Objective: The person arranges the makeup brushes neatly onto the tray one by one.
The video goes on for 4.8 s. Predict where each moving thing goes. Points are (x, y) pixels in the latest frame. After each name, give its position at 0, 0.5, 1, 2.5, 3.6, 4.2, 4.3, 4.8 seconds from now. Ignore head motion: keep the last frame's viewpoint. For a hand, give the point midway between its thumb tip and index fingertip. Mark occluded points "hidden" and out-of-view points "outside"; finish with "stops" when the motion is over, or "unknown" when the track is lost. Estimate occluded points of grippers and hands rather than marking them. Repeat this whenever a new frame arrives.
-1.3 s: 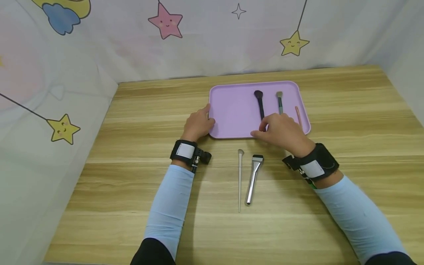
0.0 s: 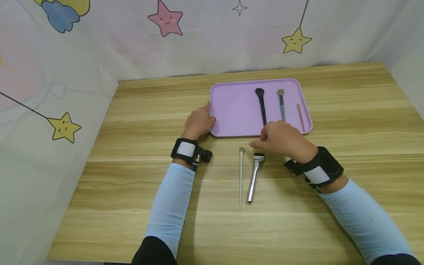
silver flat makeup brush: (254, 178) (254, 178) (254, 178) (264, 169) (260, 145) (257, 137) (257, 135) (255, 130)
right hand: (255, 148) (255, 154) (255, 161) (260, 165) (255, 147) (251, 136) (250, 135) (249, 128)

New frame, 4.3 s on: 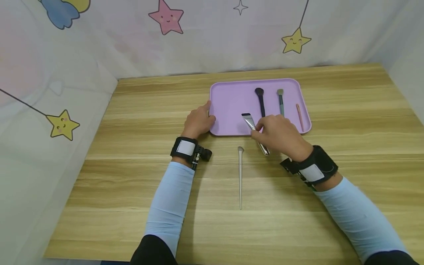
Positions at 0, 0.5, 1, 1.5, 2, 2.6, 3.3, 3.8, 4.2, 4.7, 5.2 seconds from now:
silver flat makeup brush: (256, 134) (255, 129) (254, 124) (254, 120) (254, 119) (249, 113) (246, 112) (245, 112) (246, 115) stops
right hand: (250, 134) (248, 127) (247, 122) (248, 119) (247, 118) (242, 113) (240, 111) (239, 112) (240, 118) (243, 121) (240, 118)

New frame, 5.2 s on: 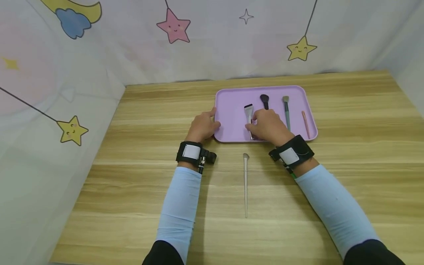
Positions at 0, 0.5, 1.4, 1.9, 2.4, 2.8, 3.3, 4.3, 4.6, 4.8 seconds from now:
right hand: (246, 124) (246, 123) (246, 130) (247, 138) (247, 143) (247, 147) (247, 151) (246, 161) (245, 165) (243, 167)

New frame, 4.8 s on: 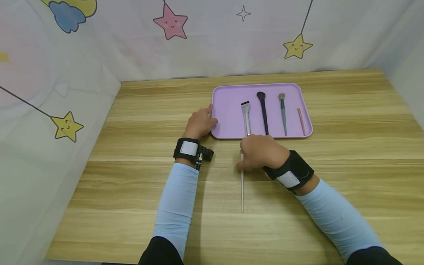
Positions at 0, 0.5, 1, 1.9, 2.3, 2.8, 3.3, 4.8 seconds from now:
thin white makeup brush: (242, 181) (242, 181) (249, 175) (244, 154) (242, 149) (241, 143) (241, 139) (236, 128)
right hand: (240, 164) (239, 168) (243, 166) (236, 152) (233, 145) (233, 137) (233, 133) (229, 123)

